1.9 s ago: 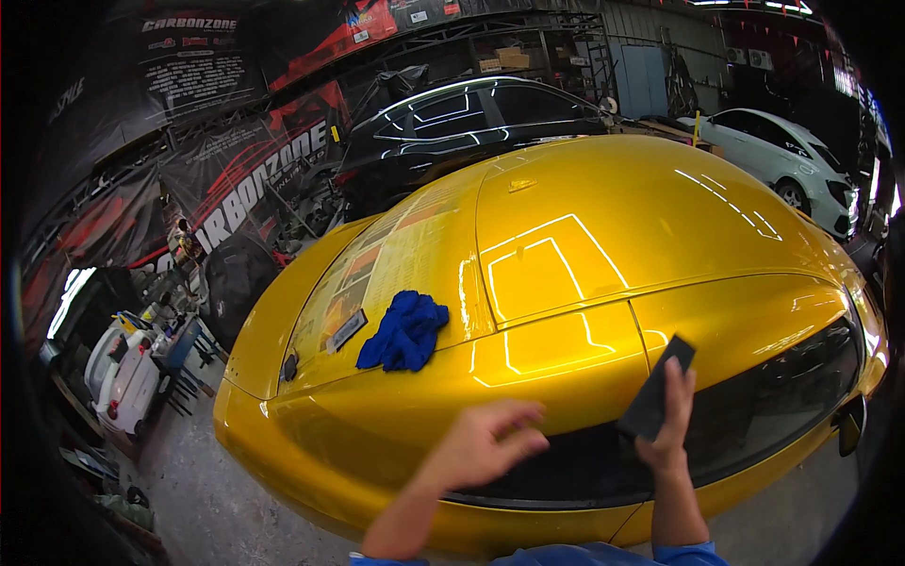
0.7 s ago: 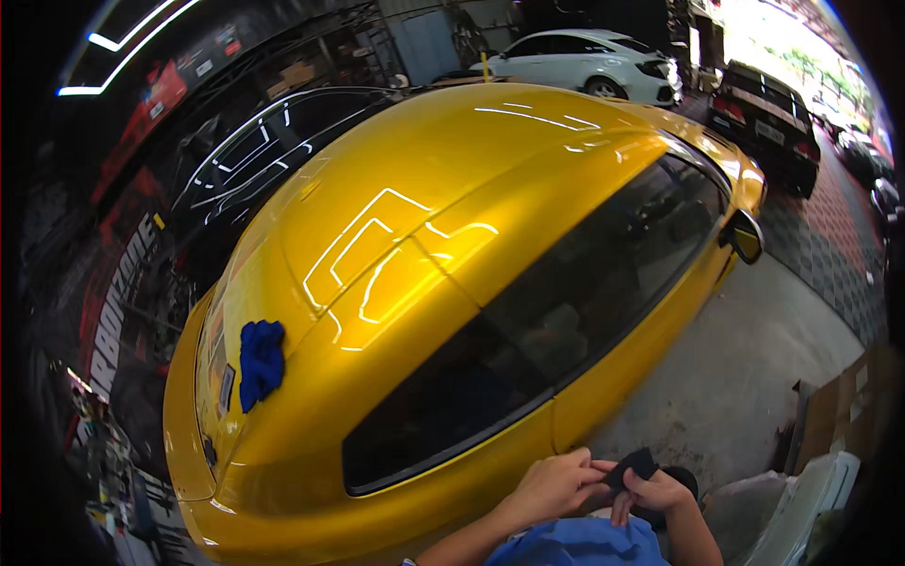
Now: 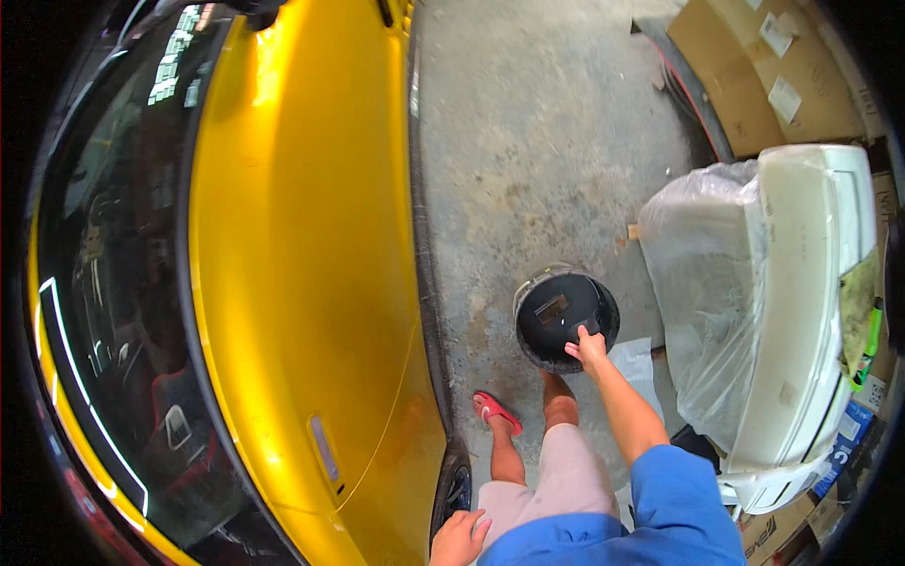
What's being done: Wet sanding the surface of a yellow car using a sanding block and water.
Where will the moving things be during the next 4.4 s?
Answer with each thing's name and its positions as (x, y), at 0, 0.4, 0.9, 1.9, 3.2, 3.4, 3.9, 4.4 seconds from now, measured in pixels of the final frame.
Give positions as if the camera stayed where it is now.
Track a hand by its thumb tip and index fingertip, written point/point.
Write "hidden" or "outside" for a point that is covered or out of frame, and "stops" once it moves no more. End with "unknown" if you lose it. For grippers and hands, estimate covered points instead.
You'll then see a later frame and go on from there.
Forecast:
dark gray sandpaper sheet: (588, 328) (589, 307) (557, 340) (543, 367) (545, 423) (544, 420) (592, 307) (530, 400)
left hand: (486, 523)/(482, 514) (461, 520)/(466, 521) (470, 503)/(477, 502) (528, 401)/(541, 402) (540, 397)/(551, 400) (540, 404)/(546, 405) (529, 386)/(536, 389) (518, 394)/(529, 396)
right hand: (579, 324)/(573, 328) (576, 313)/(583, 298) (559, 334)/(552, 333) (555, 383)/(554, 383) (550, 433)/(555, 435) (552, 426)/(546, 412) (596, 314)/(596, 298) (532, 406)/(523, 402)

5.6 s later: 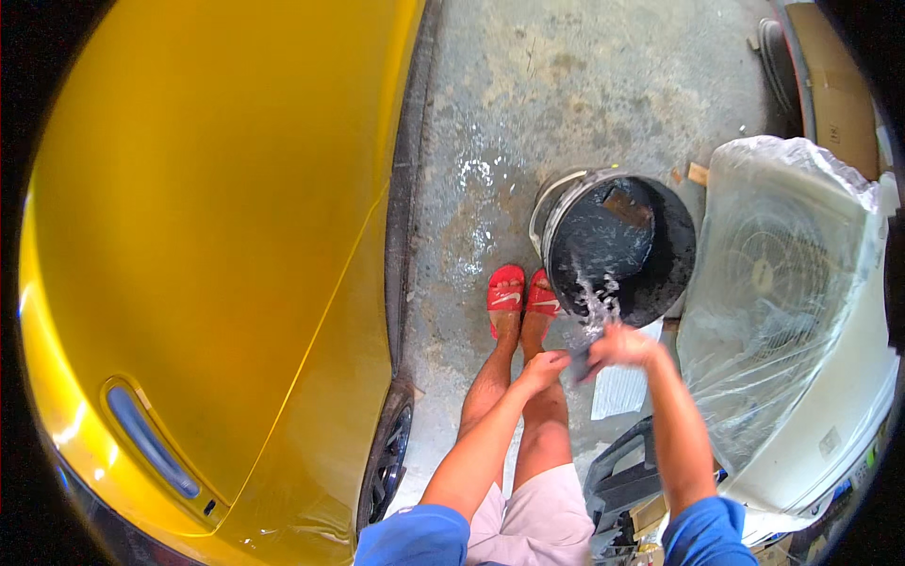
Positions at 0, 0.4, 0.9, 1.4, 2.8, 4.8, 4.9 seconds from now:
dark gray sandpaper sheet: (583, 364) (622, 383) (605, 261) (546, 336) (571, 339) (692, 194) (724, 198)
left hand: (552, 357)/(554, 354) (525, 334)/(552, 344) (511, 369)/(508, 382) (518, 358)/(517, 364) (561, 345)/(569, 344) (418, 481)/(427, 485) (419, 479)/(429, 484)
right hand: (583, 354)/(584, 358) (618, 399)/(603, 383) (598, 265)/(603, 278) (557, 358)/(553, 354) (586, 336)/(567, 343) (703, 175)/(673, 167) (741, 187)/(715, 155)

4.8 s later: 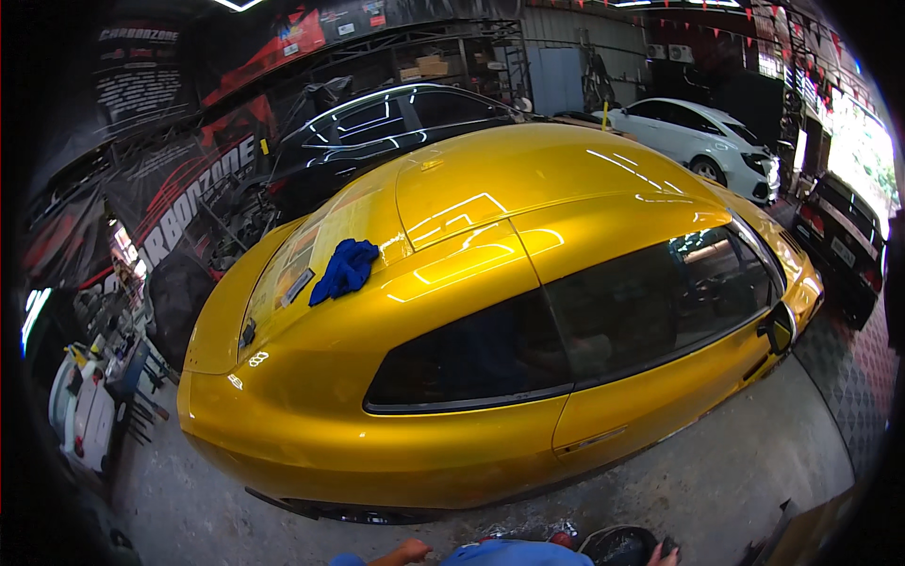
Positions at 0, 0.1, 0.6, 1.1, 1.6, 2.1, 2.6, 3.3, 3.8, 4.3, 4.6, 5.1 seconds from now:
dark gray sandpaper sheet: (667, 546) (677, 542) (802, 498) (784, 470) (747, 420) (666, 333) (756, 323) (599, 222) (533, 215) stops
left hand: (431, 549)/(422, 555) (435, 549)/(426, 556) (462, 538)/(452, 545) (513, 503)/(504, 505) (432, 362)/(438, 360) (348, 223)/(351, 225) (337, 239)/(337, 236) (330, 222)/(325, 222) (326, 217)/(321, 216) (329, 220)/(324, 221) stops
right hand: (676, 540)/(669, 538) (684, 536)/(683, 534) (657, 534)/(646, 541) (665, 521)/(653, 525) (667, 509)/(664, 512) (653, 329)/(654, 321) (739, 342)/(723, 345) (594, 230)/(572, 216) (537, 225)/(509, 211) stops

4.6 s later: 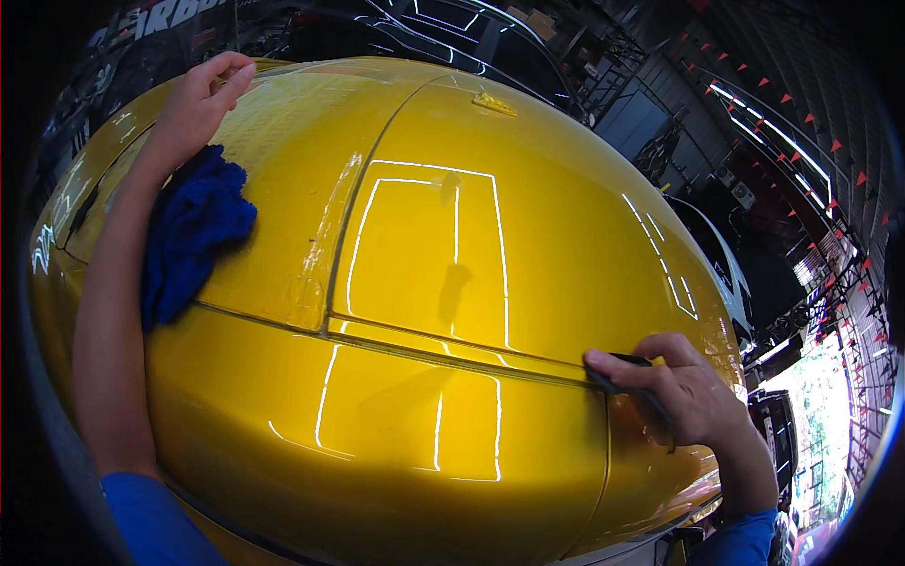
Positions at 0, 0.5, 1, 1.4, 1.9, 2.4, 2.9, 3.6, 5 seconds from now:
dark gray sandpaper sheet: (636, 391) (637, 393) (620, 390) (621, 391) (641, 388) (624, 385) (623, 399) (660, 363) (637, 388)
left hand: (250, 73)/(251, 72) (253, 72)/(253, 73) (258, 73)/(257, 73) (260, 72)/(259, 73) (255, 74)/(256, 74) (258, 73)/(258, 71) (265, 69)/(265, 69) (255, 70)/(256, 70) (270, 58)/(272, 59)
right hand: (631, 399)/(609, 361) (627, 403)/(612, 366) (607, 394)/(588, 360) (615, 401)/(601, 366) (629, 394)/(613, 358) (619, 394)/(598, 359) (617, 411)/(598, 374) (654, 372)/(649, 360) (618, 385)/(604, 365)

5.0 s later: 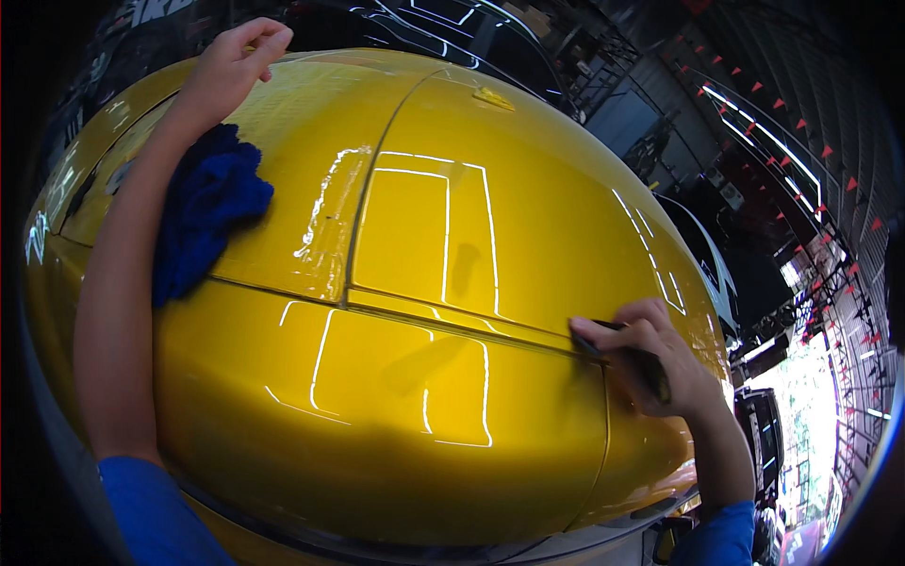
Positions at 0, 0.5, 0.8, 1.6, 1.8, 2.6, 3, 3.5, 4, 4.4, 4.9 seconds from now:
dark gray sandpaper sheet: (633, 361) (626, 362) (631, 356) (629, 357) (627, 358) (631, 363) (657, 363) (650, 352) (636, 357) (629, 359) (627, 353)
right hand: (615, 359)/(602, 339) (608, 361)/(598, 346) (607, 353)/(598, 339) (615, 357)/(605, 338) (606, 358)/(597, 339) (622, 359)/(614, 344) (626, 361)/(618, 348) (624, 349)/(607, 326) (609, 355)/(595, 341) (606, 351)/(586, 334) (605, 350)/(597, 340)

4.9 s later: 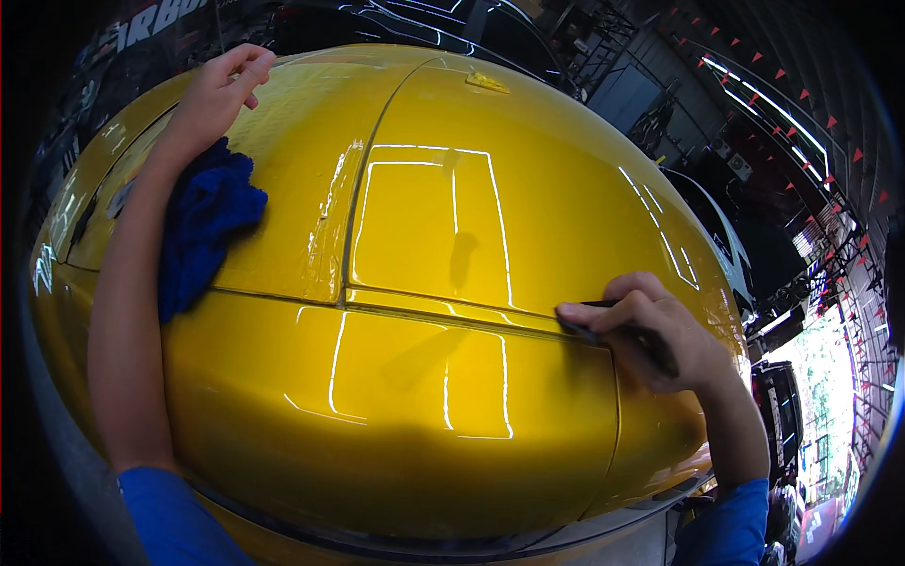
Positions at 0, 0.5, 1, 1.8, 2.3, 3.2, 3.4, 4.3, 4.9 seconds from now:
dark gray sandpaper sheet: (638, 338) (645, 329) (646, 340) (661, 341) (663, 342) (625, 336) (630, 334) (633, 334) (652, 325)
right hand: (616, 336)/(607, 326) (633, 328)/(616, 310) (635, 337)/(614, 316) (653, 337)/(642, 327) (639, 337)/(621, 318) (613, 342)/(594, 327) (615, 338)/(600, 326) (625, 333)/(611, 317) (622, 335)/(603, 315)

